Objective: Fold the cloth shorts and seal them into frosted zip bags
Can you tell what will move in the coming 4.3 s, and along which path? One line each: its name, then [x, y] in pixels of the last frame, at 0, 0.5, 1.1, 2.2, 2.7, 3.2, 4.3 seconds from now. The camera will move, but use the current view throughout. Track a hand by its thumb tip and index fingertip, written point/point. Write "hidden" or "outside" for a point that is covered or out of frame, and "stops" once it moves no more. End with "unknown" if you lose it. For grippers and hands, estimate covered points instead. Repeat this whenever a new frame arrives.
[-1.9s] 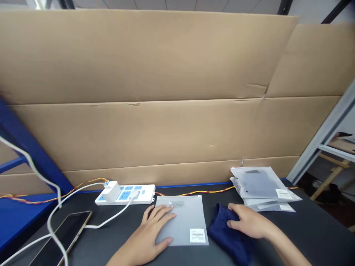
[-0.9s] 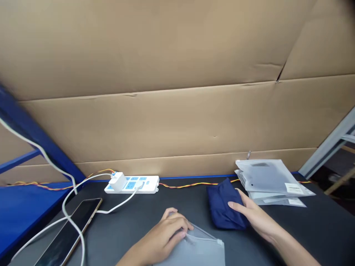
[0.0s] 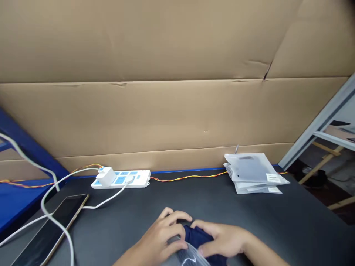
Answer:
frosted zip bag: [190, 257] [191, 249] [201, 259] [194, 248] [193, 246] [189, 254] [195, 222]
left hand: [188, 244]/[183, 246] [178, 227]/[176, 235] [180, 243]/[179, 249] [181, 251]/[182, 261] [182, 227]/[182, 229] [199, 221]/[198, 224] [176, 203]/[173, 213]
right hand: [200, 262]/[192, 240] [204, 231]/[201, 248] [210, 239]/outside outside/[200, 250] [198, 221]/[197, 219] [193, 225]/[203, 232] [213, 223]/[194, 203]

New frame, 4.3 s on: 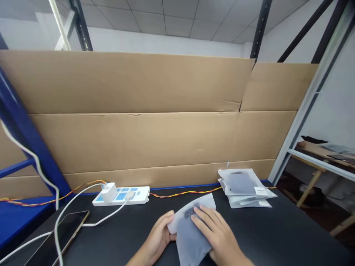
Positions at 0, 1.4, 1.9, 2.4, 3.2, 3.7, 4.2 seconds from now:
frosted zip bag: [192, 229] [238, 184] stops
left hand: [176, 213]/[173, 225] [184, 218]/[189, 213] [181, 216]/[187, 209] [183, 213]/[187, 207] [182, 220]/[188, 213] stops
right hand: [210, 235]/[192, 214] [204, 210]/[197, 205] [202, 209]/[196, 201] [205, 208]/[199, 200] [205, 210]/[199, 203] stops

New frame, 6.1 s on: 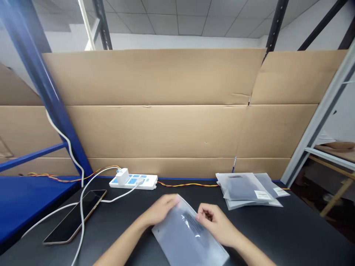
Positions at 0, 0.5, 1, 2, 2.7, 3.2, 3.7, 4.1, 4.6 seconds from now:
navy cloth shorts: hidden hidden [211, 217] [200, 259] [188, 252] [195, 253] [202, 253] [192, 242] [192, 242]
frosted zip bag: [189, 236] [190, 235] [173, 243] [130, 221] stops
left hand: [181, 200]/[180, 213] [180, 196]/[181, 208] [174, 209]/[175, 205] [171, 258]/[172, 240] [138, 237]/[137, 219] unknown
right hand: [196, 215]/[204, 224] [197, 229]/[193, 225] [213, 202]/[213, 207] unknown

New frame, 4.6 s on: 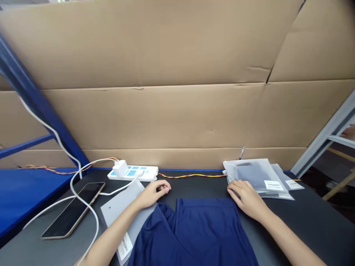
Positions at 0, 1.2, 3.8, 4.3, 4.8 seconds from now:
navy cloth shorts: [194, 235] [194, 235] [211, 245] [225, 243] [223, 233]
left hand: [170, 189]/[170, 192] [168, 184]/[168, 191] outside/[210, 246] [208, 264]/[212, 258] [166, 233]/[179, 225]
right hand: [229, 189]/[228, 193] [227, 198]/[225, 201] unknown

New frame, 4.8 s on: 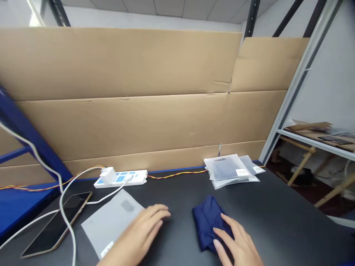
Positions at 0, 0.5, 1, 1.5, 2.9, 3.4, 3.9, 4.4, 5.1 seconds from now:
navy cloth shorts: [208, 217] [207, 213] [198, 195] [188, 198] [188, 206] [193, 208] hidden hidden hidden
frosted zip bag: [114, 223] [150, 236] [161, 232] [170, 234] [184, 230] [184, 230] [181, 229] [187, 232] [178, 192]
left hand: [158, 222]/[169, 214] [156, 214]/[161, 207] [166, 217]/[168, 215] [174, 213]/[175, 217] [174, 209]/[172, 213] [172, 207]/[172, 214] [168, 210]/[164, 216] [180, 207]/[178, 216] [165, 195]/[167, 186]

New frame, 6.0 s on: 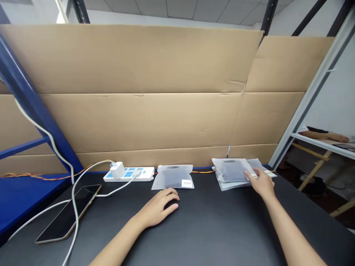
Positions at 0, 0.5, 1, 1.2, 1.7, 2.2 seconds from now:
frosted zip bag: [233, 170] [235, 201] [216, 234] [213, 236] [183, 222] [190, 227]
left hand: [176, 205]/[180, 203] [181, 209]/[185, 206] [190, 214]/[190, 218] [190, 213]/[190, 220] [169, 187]/[166, 196] [174, 190]/[174, 198]
right hand: [246, 171]/[251, 169] [252, 207]/[250, 199] unknown

